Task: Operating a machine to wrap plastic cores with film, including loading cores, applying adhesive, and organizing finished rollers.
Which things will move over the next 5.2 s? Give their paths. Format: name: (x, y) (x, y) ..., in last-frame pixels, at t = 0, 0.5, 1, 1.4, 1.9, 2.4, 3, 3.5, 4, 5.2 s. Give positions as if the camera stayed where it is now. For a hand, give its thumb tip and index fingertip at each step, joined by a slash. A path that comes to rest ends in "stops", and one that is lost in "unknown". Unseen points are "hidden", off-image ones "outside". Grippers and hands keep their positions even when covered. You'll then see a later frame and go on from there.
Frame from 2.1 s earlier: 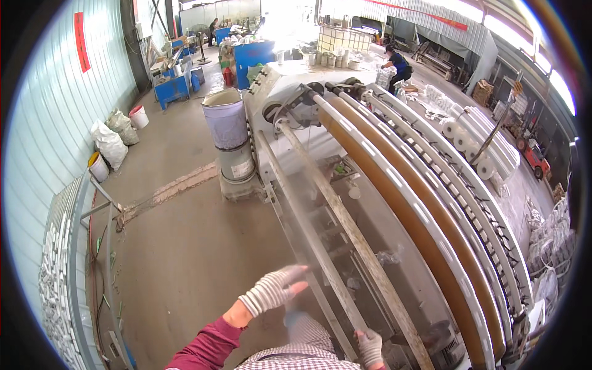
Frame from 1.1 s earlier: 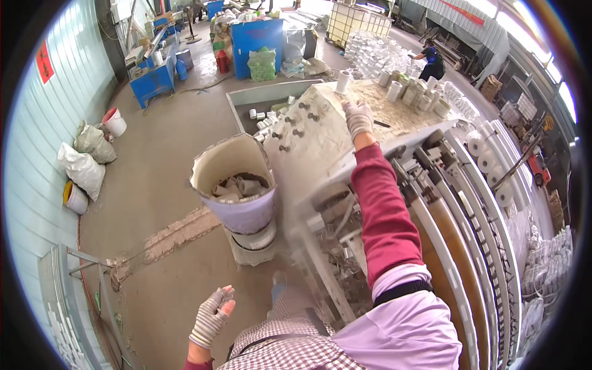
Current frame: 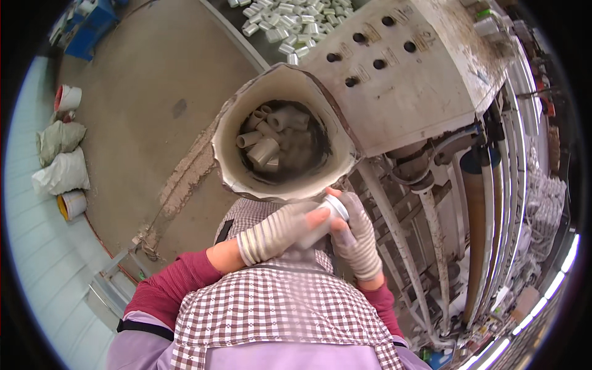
white core with leftover film: (322, 220) (352, 214) (337, 209) (354, 168) (410, 100) (411, 97) (419, 97) (416, 96) (414, 91) hidden
dark cutter blade: (480, 78) (480, 78) (480, 78) (480, 78) (471, 50) (458, 40) (442, 93) (435, 86) (456, 105) hidden
left hand: (334, 217)/(339, 216) (361, 234)/(352, 219) (331, 233)/(322, 217) (344, 184)/(344, 170) (408, 89)/(402, 96) (406, 79)/(401, 96) (410, 76)/(410, 96) (408, 78)/(407, 97) (408, 70)/(407, 96) (264, 168)/(268, 161)
right hand: (332, 219)/(333, 191) (351, 212)/(339, 206) (344, 211)/(333, 206) (407, 173)/(407, 168) (466, 59)/(472, 69) (459, 50)/(463, 50) (433, 107)/(436, 104) (421, 108)/(436, 93) (443, 117)/(462, 102) (354, 164)/(344, 161)

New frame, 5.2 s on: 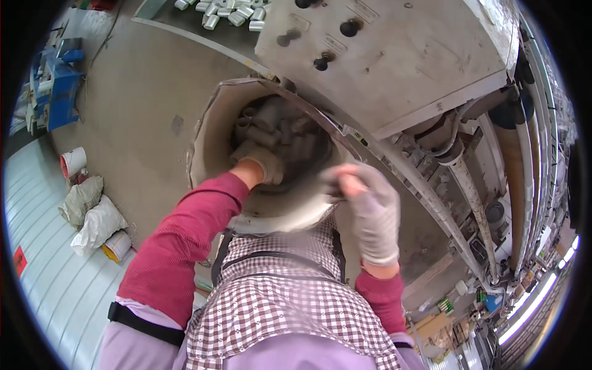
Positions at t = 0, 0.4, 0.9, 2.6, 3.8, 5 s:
white core with leftover film: hidden (261, 217) hidden (257, 321) hidden hidden
small roll of clear film: (268, 113) (267, 136) (267, 164) hidden hidden hidden
left hand: (269, 178)/(272, 165) (256, 229)/(266, 202) (134, 29)/outside (259, 323)/(253, 320) (282, 353)/(279, 356) (319, 360)/(322, 360)
right hand: (355, 176)/(344, 169) (260, 118)/(258, 102) (256, 170)/(267, 146) (215, 274)/(208, 270) (247, 339)/(241, 341) (279, 353)/(278, 354)

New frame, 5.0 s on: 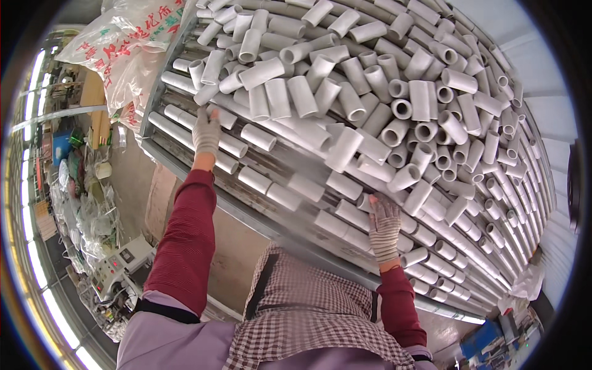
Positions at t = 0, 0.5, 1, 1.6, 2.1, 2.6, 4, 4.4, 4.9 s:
short white tube core: (344, 149) (344, 149) (344, 149) (344, 149) (351, 140) (324, 182) hidden hidden hidden
short white tube core: hidden hidden (289, 138) (276, 164) hidden hidden hidden hidden hidden
left hand: (214, 111)/(204, 107) (242, 135)/(243, 123) (276, 146)/(271, 116) (241, 189)/(239, 166) (336, 188)/(345, 171) (237, 125)/(236, 113) (248, 154)/(251, 149) (259, 194)/(261, 174) (389, 150)/(383, 109)
right hand: (372, 214)/(375, 197) (290, 176)/(297, 159) (290, 156)/(290, 126) (333, 203)/(336, 180) (349, 154)/(355, 125) (327, 194)/(328, 172) (281, 186)/(289, 166) (287, 193)/(302, 174) (407, 163)/(437, 163)

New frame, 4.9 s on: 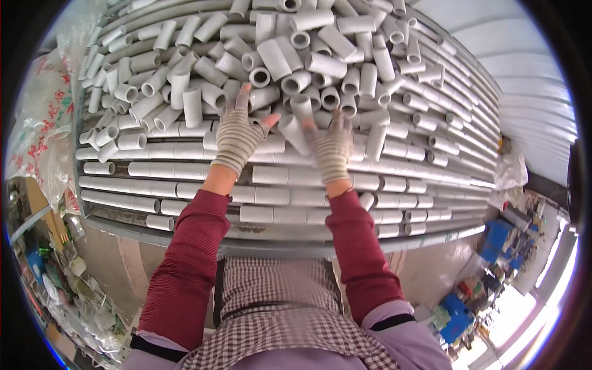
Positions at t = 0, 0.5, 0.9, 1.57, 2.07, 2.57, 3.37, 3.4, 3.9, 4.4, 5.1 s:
left hand: (273, 117)/(247, 84) (265, 185)/(256, 165) (196, 222)/(192, 211) (211, 231)/(206, 219) (220, 212)/(228, 200) (274, 128)/(276, 105) (270, 144)/(279, 121) (279, 143)/(286, 119) (301, 156)/(306, 132) (328, 142)/(336, 127) (272, 153)/(259, 138)
right hand: (300, 120)/(334, 103) (302, 169)/(310, 150) (304, 238)/(301, 228) (340, 239)/(347, 221) (275, 245)/(271, 228) (329, 156)/(343, 132) (369, 113)/(373, 99) (379, 121)/(384, 108) (365, 162)/(371, 137) (368, 195)/(371, 173) (434, 180)/(441, 160)

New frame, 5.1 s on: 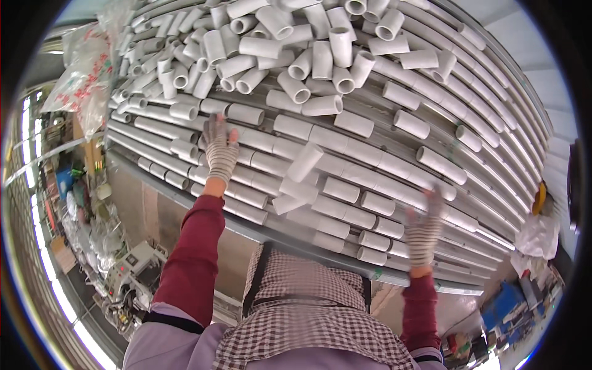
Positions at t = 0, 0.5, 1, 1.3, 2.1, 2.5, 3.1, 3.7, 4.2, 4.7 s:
short white tube core: (289, 203) (289, 203) (289, 203) (286, 201) (425, 241) hidden hidden hidden hidden hidden
short white tube core: (184, 111) (177, 115) (253, 156) stops
short white tube core: (184, 149) (184, 149) (184, 149) (184, 149) (184, 149) (184, 149) (190, 143) (181, 137) (230, 125) hidden
left hand: (232, 128)/(221, 113) (208, 116)/(200, 103) (280, 160)/(262, 140) (235, 191)/(237, 165) (300, 209)/(313, 195) (309, 200)/(319, 192) (206, 143)/(199, 126) (189, 145)/(184, 128) (247, 131)/(240, 114) (301, 90)/(300, 77)
right hand: (411, 209)/(427, 187) (379, 198)/(380, 180) (414, 223)/(430, 207) (290, 205)/(290, 184) (411, 243)/(424, 225) (446, 236)/(463, 229) (391, 236)/(414, 232) (420, 207)/(436, 210) (376, 181)/(405, 168) (330, 117)/(346, 93)

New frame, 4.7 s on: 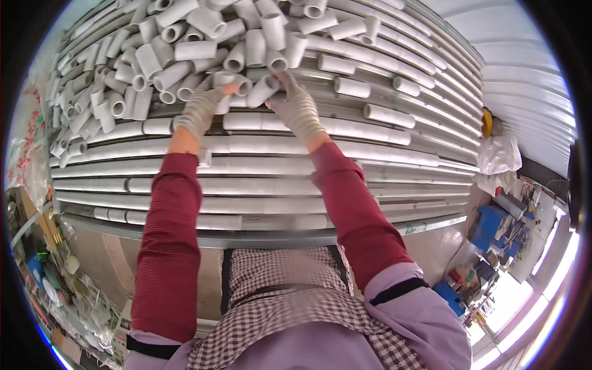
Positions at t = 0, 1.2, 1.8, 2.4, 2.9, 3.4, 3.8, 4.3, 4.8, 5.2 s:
short white tube core: (204, 158) (204, 158) (204, 158) (204, 158) (204, 158) (204, 158) (204, 158) (204, 158) (202, 157) (206, 89)
short white tube core: (336, 65) (336, 65) (336, 65) (336, 65) (375, 131) (401, 192) (382, 217) hidden hidden hidden
short white tube core: (406, 87) (406, 87) (406, 87) (406, 90) (419, 139) (426, 194) (419, 215) (403, 214) hidden hidden
left hand: (238, 86)/(233, 76) (336, 243)/(343, 227) (351, 228)/(347, 210) (341, 103)/(327, 78) (351, 81)/(344, 63) (400, 203)/(391, 186) (357, 234)/(358, 221) (376, 229)/(378, 225) (232, 158)/(227, 138) (199, 80)/(184, 88)
right hand: (271, 106)/(280, 79) (382, 208)/(388, 194) (380, 208)/(379, 195) (408, 93)/(412, 88) (373, 95)/(369, 84) (421, 200)/(416, 194) (419, 218)/(416, 213) (405, 217)/(406, 215) (324, 222)/(330, 221) (292, 65)/(292, 64)

